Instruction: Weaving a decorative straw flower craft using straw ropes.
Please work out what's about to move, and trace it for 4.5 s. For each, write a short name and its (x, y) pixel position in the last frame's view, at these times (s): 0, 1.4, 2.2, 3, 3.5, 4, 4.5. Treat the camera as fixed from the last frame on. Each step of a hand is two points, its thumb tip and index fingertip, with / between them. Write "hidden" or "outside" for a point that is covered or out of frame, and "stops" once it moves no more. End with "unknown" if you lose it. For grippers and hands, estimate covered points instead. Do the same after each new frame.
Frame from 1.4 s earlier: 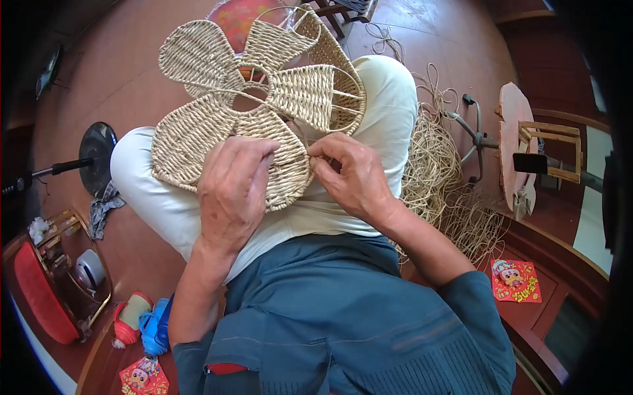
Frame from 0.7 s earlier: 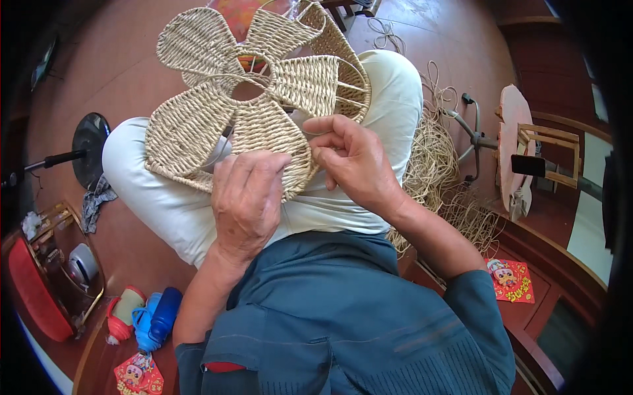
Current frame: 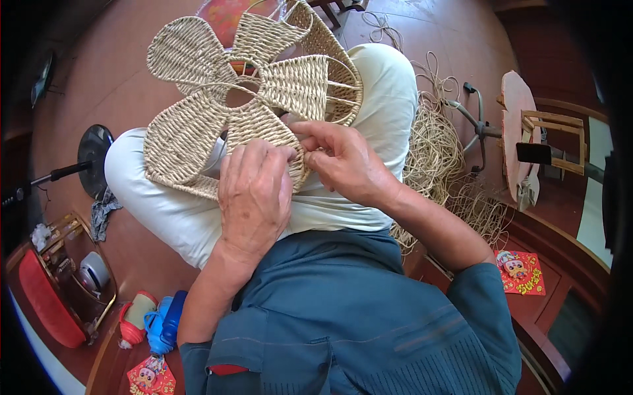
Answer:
short straw rope strand: (232, 86) (180, 212) (415, 141) (298, 152) (298, 157) (299, 160) (300, 155)
left hand: (280, 167)/(291, 154) (98, 210)/(107, 199) (252, 148)/(267, 131) (246, 185)/(247, 173) (243, 188)/(248, 177) stops
right hand: (310, 155)/(291, 122) (331, 158)/(312, 118) (258, 164)/(234, 101) (315, 148)/(309, 134) (325, 155)/(321, 145) (324, 159)/(322, 150) (315, 153)/(316, 145)

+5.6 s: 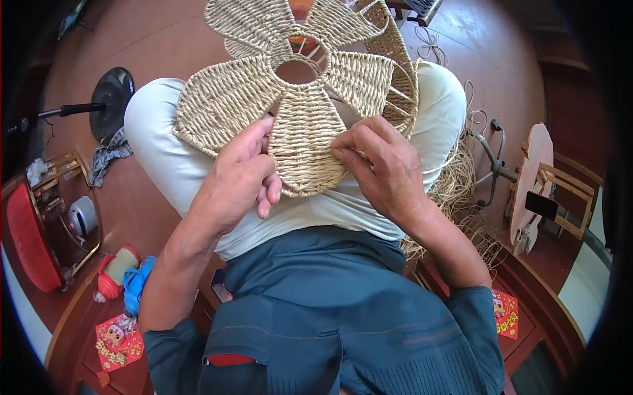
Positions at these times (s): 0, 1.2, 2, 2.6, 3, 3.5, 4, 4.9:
short straw rope strand: (433, 169) (412, 172) (171, 174) (242, 170) (250, 164) (250, 162) (254, 161) (222, 161)
left hand: (274, 165)/(288, 123) (265, 164)/(266, 119) (71, 183)/(72, 173) (210, 183)/(205, 163) (234, 164)/(226, 156) (232, 162)/(228, 156) (243, 159)/(240, 150) (250, 198)/(250, 200)
right hand: (341, 152)/(344, 146) (296, 155)/(299, 151) (394, 148)/(402, 144) (357, 151)/(362, 138) (344, 155)/(354, 146) (347, 157)/(356, 151) (274, 162)/(271, 152) (305, 151)/(306, 142)

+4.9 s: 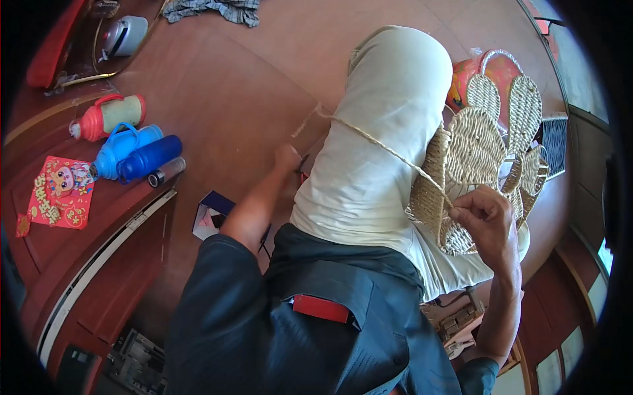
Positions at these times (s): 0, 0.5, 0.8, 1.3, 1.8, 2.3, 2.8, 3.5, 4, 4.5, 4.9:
orange-handled scissors: (302, 170) (297, 164) (292, 156) (283, 141) (272, 122) (285, 114) (312, 125) (374, 238) (392, 238) (411, 231) (420, 225)
short straw rope strand: (376, 141) (378, 160) (375, 164) (384, 169) (380, 161) (397, 159) (408, 158) (406, 148) (406, 160) (401, 160) (401, 157)
left hand: (296, 155)/(294, 157) (296, 177)/(291, 177) (299, 179)/(295, 179) (281, 165)/(279, 165) (263, 125)/(266, 122) (298, 111)/(305, 98) (308, 140)/(297, 140) (371, 263)/(362, 251) (385, 263)/(371, 253) (409, 253)/(393, 248) (411, 251)/(395, 237)
right hand: (455, 215)/(459, 210) (455, 218)/(459, 212) (452, 217)/(457, 213) (452, 212)/(453, 208) (452, 215)/(456, 209) (452, 208)/(452, 202) (446, 190)/(445, 187) (434, 171)/(434, 161) (425, 179)/(426, 176) (425, 183)/(426, 180) (428, 180)/(432, 181)

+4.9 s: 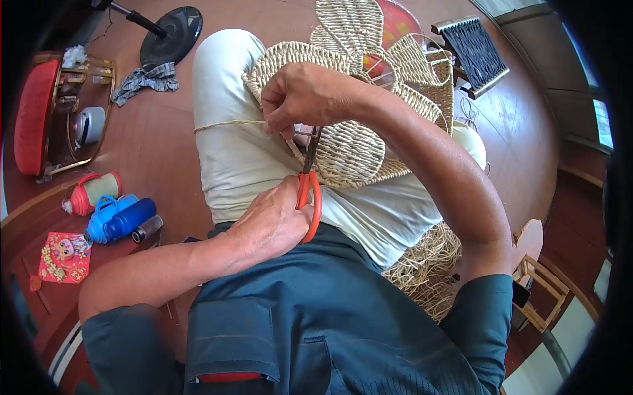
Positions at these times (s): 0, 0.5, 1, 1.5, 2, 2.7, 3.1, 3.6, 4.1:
woven straw flower basket: (366, 89) (366, 89) (366, 89) (366, 89) (366, 89) (357, 93) (359, 92) (360, 78) (343, 88)
orange-handled scissors: (310, 178) (310, 177) (312, 178) (293, 205) (170, 141) hidden hidden hidden hidden
short straw rope strand: (231, 122) (229, 124) (230, 124) (206, 89) hidden hidden hidden hidden hidden
left hand: (313, 207)/(297, 203) (302, 208)/(295, 205) (308, 207)/(303, 202) (280, 233)/(283, 221) (182, 143)/(191, 146) (197, 121)/(196, 125) (254, 128)/(251, 131) (263, 72)/(264, 56) (272, 15)/(276, 11)
right hand: (273, 129)/(284, 129) (278, 129)/(290, 129) (278, 128)/(289, 128) (239, 99)/(247, 94) (403, 60)/(400, 50) (403, 95)/(402, 95) (402, 100)/(403, 106) (404, 117)/(402, 120) (332, 157)/(359, 133)

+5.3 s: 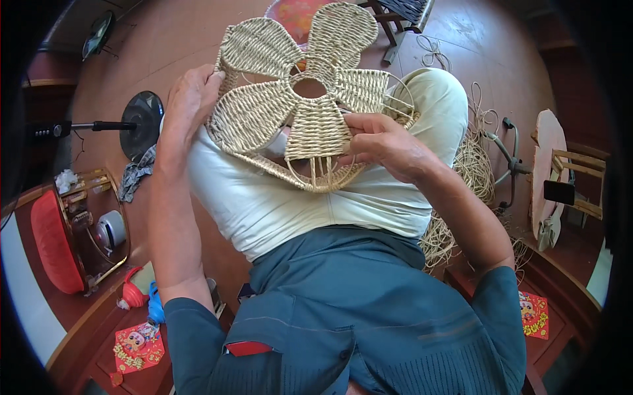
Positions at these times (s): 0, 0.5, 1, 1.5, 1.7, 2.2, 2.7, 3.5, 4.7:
woven straw flower basket: (309, 103) (333, 107) stops
long straw rope strand: hidden hidden hidden (435, 173) (417, 216) (408, 135) (379, 174) (357, 194) (381, 195)
large tangled pile of straw rope: (465, 178) (465, 178) (465, 178) (465, 178) (465, 178) (465, 178) (465, 178) (465, 178) (445, 178)
left hand: (218, 72)/(215, 74) (175, 68)/(179, 65) (191, 62)/(200, 47) (419, 207)/(445, 179) (418, 220)/(433, 203) (112, 127)/(123, 131) (100, 124)/(104, 108) (260, 113)/(272, 139) (310, 150)/(294, 183)
right hand: (347, 147)/(324, 133) (486, 129)/(479, 118) (443, 188)/(444, 184) (429, 198)/(432, 192) (424, 218)/(429, 212) (487, 178)/(488, 173) (494, 146)/(489, 135) (426, 249)/(441, 252) (446, 215)/(438, 220)

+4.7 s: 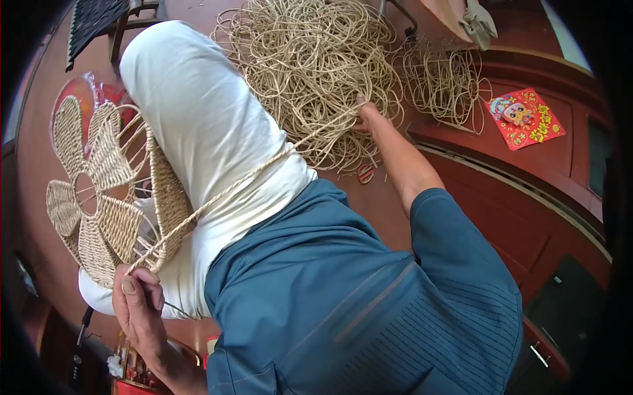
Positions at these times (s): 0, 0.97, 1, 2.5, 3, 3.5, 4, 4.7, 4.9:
long straw rope strand: (218, 197) (148, 192) (146, 196) (192, 235) (194, 231) (193, 226) (199, 203) (200, 178) (152, 224)
large tangled pile of straw rope: (309, 71) (335, 73) (331, 76) (305, 93) (311, 91) (316, 90) (322, 80) (277, 94) (277, 94)
right hand: (355, 92)/(356, 101) (336, 118)/(350, 106) (326, 134)/(336, 121) (309, 114)/(311, 115) (285, 170)/(280, 157) (316, 145)/(310, 139) (347, 134)/(346, 132) outside (165, 95)/(158, 115)

